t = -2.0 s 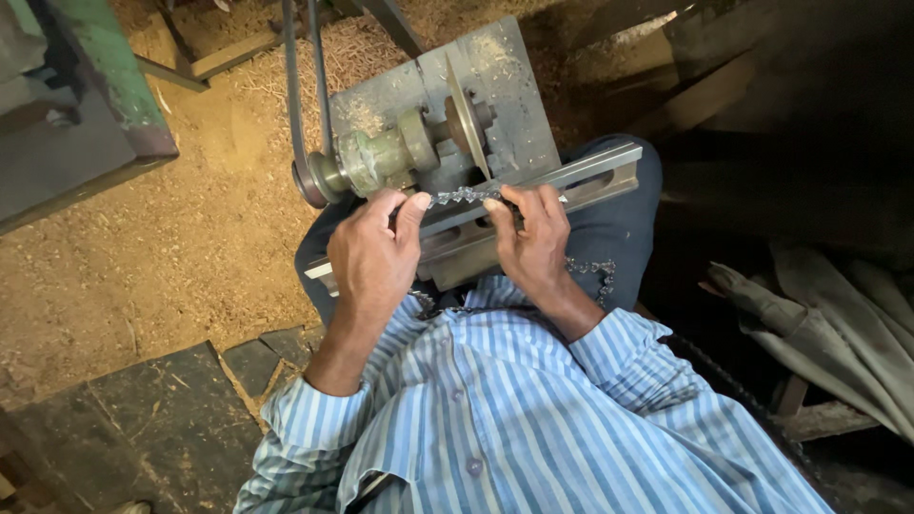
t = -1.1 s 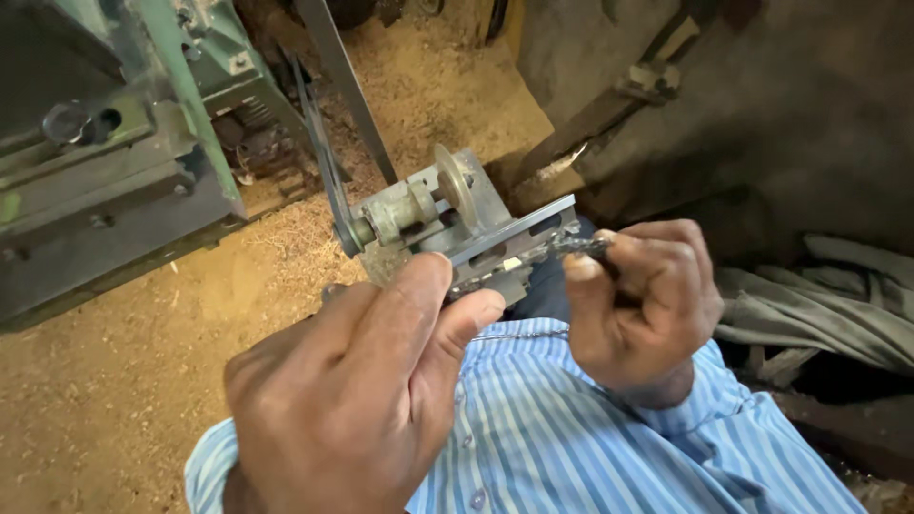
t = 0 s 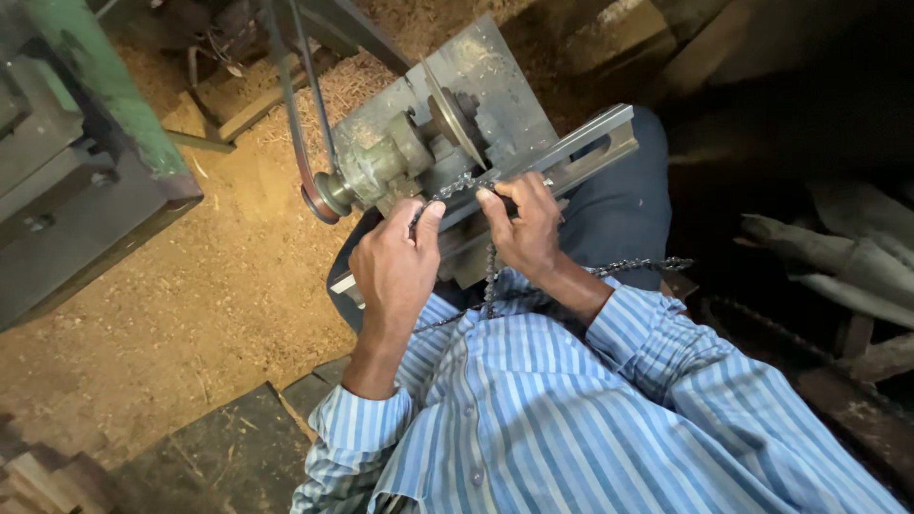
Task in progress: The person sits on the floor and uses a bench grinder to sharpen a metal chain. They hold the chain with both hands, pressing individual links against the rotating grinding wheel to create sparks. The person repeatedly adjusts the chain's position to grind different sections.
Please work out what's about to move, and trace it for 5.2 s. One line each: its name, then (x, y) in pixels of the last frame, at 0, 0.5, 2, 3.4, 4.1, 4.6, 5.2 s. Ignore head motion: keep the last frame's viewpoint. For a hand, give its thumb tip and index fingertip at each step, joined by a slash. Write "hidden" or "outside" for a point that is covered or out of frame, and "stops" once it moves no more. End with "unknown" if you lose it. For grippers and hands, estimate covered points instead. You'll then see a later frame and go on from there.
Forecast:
metal saw chain: (460, 186) (462, 183) (459, 187) (458, 192) (501, 260) (522, 245) (450, 263)
left hand: (439, 204)/(421, 210) (439, 201)/(421, 209) (439, 210)/(422, 226) (441, 223)/(425, 245) (477, 299)/(449, 305) (501, 294)/(467, 308) (423, 301)/(408, 289)
right hand: (484, 194)/(497, 193) (484, 189)/(495, 187) (480, 191)/(491, 184) (481, 191)/(485, 178) (529, 230)/(536, 223) (540, 224)/(548, 217) (484, 253)/(489, 242)

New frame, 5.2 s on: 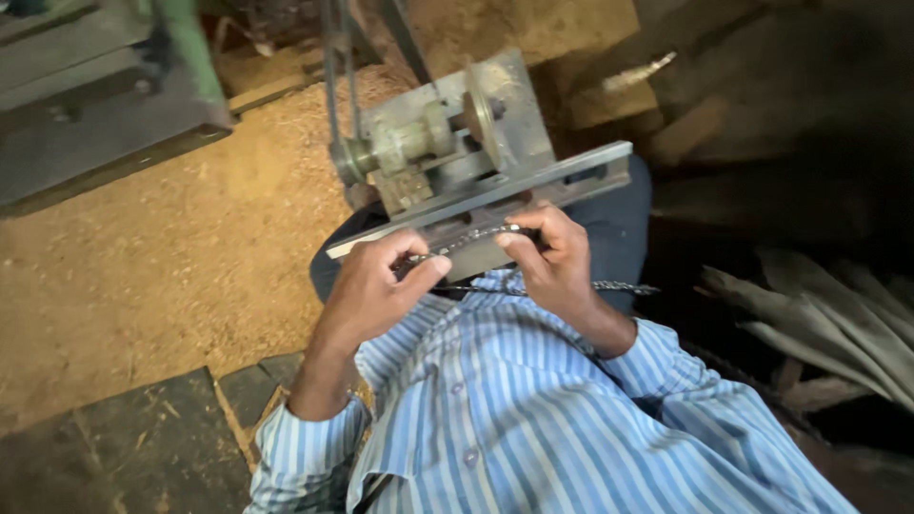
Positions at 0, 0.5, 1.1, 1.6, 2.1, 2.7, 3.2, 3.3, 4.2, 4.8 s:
metal saw chain: (476, 234) (463, 236) (477, 216) (473, 212) (480, 223) (547, 216) (570, 204) (550, 206) (474, 219) (471, 226)
left hand: (448, 260)/(431, 250) (452, 248)/(447, 242) (453, 219)/(445, 222) (451, 216)/(444, 216) (462, 230)/(456, 221) (548, 222)/(532, 219) (572, 207)/(562, 200) (548, 211)/(540, 202) (461, 229)/(453, 218) (453, 236)/(448, 223)
right hand: (504, 234)/(511, 225) (480, 239)/(491, 215) (502, 222)/(510, 208) (504, 224)/(510, 208) (498, 229)/(509, 202) (558, 226)/(554, 217) (577, 220)/(582, 197) (563, 221)/(567, 202) (502, 222)/(505, 200) (505, 229)/(495, 220)

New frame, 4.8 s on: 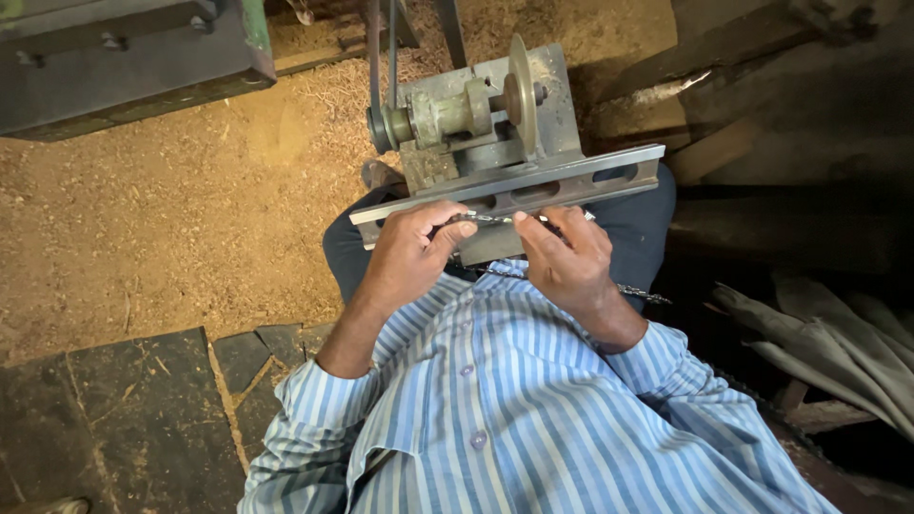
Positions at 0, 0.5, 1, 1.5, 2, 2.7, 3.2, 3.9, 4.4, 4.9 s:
metal saw chain: (493, 218) (498, 220) (504, 219) (534, 210) (634, 211) (628, 211) (530, 177) (480, 220) (459, 226) (464, 232)
left hand: (473, 227)/(469, 214) (485, 230)/(476, 209) (491, 230)/(480, 211) (526, 219)/(520, 202) (641, 220)/(623, 219) (633, 218)/(617, 215) (516, 182)/(500, 184) (464, 230)/(473, 201) (445, 216)/(449, 223) (452, 220)/(449, 230)
right hand: (526, 226)/(520, 214) (529, 228)/(522, 217) (538, 222)/(531, 211) (547, 217)/(553, 209) (633, 230)/(636, 223) (628, 227)/(630, 220) (549, 187)/(562, 166) (512, 218)/(516, 204) (476, 229)/(481, 216) (474, 233)/(480, 220)

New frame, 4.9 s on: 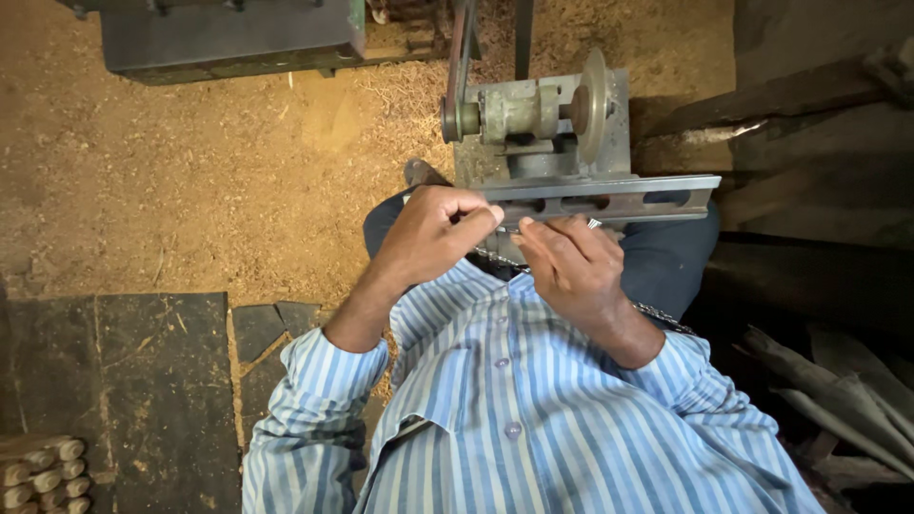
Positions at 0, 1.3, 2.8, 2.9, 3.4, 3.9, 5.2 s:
metal saw chain: (507, 231) (536, 226) (669, 264) (647, 255) (592, 188) (578, 183) (565, 187)
left hand: (497, 218)/(490, 228) (501, 223)/(489, 240) (625, 267)/(585, 280) (603, 255)/(563, 272) (581, 170)/(541, 196) (562, 167)/(527, 185) (539, 187)/(513, 205)
right hand: (518, 233)/(526, 221) (568, 239)/(575, 225) (688, 272)/(738, 272) (663, 269)/(704, 265) (592, 205)/(609, 201) (590, 198)/(604, 192) (591, 194)/(606, 181)

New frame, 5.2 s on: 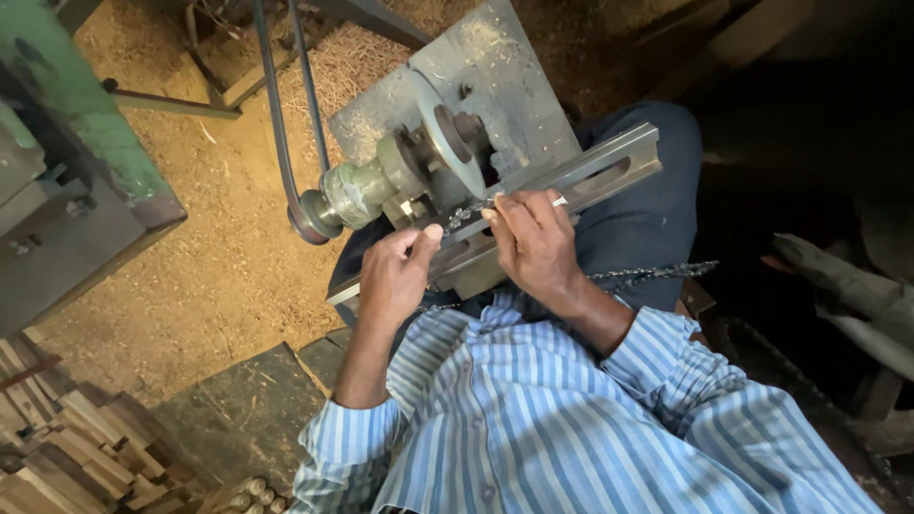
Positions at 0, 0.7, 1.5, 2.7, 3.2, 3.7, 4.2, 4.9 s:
metal saw chain: (464, 213) (463, 213) (461, 214) (459, 296) (476, 295) (466, 267) (471, 214) (468, 207)
left hand: (437, 227)/(431, 244) (436, 228)/(431, 248) (436, 230)/(431, 253) (426, 308)/(440, 288) (466, 288)/(464, 298) (466, 277)/(466, 272) (465, 226)/(459, 216) (461, 214)/(455, 208)
right hand: (490, 213)/(496, 197) (489, 214)/(494, 196) (486, 214)/(489, 195) (477, 294)/(482, 289) (478, 292)/(477, 290) (487, 264)/(490, 256) (482, 222)/(487, 212) (479, 213)/(483, 202)

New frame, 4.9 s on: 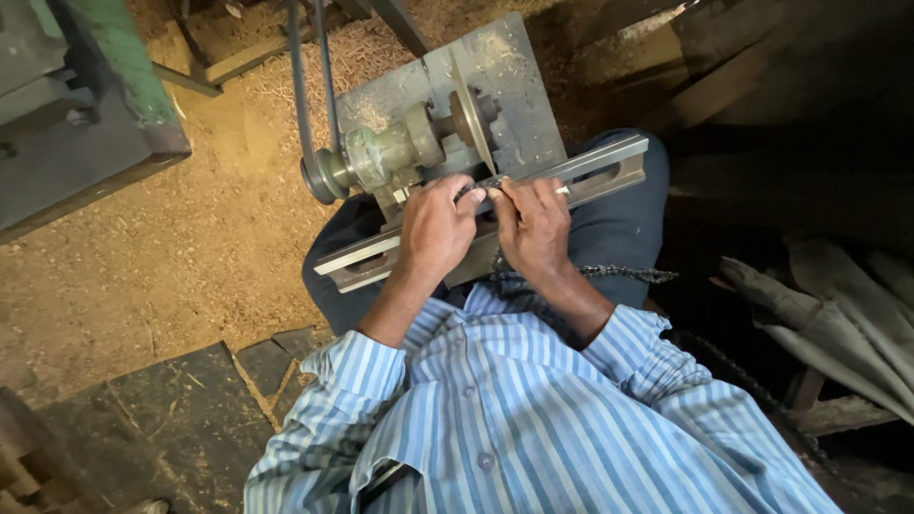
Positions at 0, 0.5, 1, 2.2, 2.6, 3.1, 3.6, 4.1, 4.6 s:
metal saw chain: (486, 184) (485, 183) (486, 182) (486, 183) (483, 185) (474, 244) (472, 265) (477, 210) (483, 173)
left hand: (479, 190)/(471, 185) (476, 191)/(468, 186) (478, 189)/(468, 184) (475, 189)/(467, 188) (475, 192)/(465, 189) (467, 252)/(464, 240) (461, 258)/(460, 261) (462, 217)/(461, 214) (470, 168)/(464, 174)
right hand: (496, 192)/(502, 180) (495, 190)/(502, 179) (499, 189)/(504, 179) (495, 189)/(500, 176) (494, 191)/(499, 181) (488, 247)/(501, 238) (469, 261)/(476, 260) (481, 215)/(495, 203) (490, 189)/(496, 171)

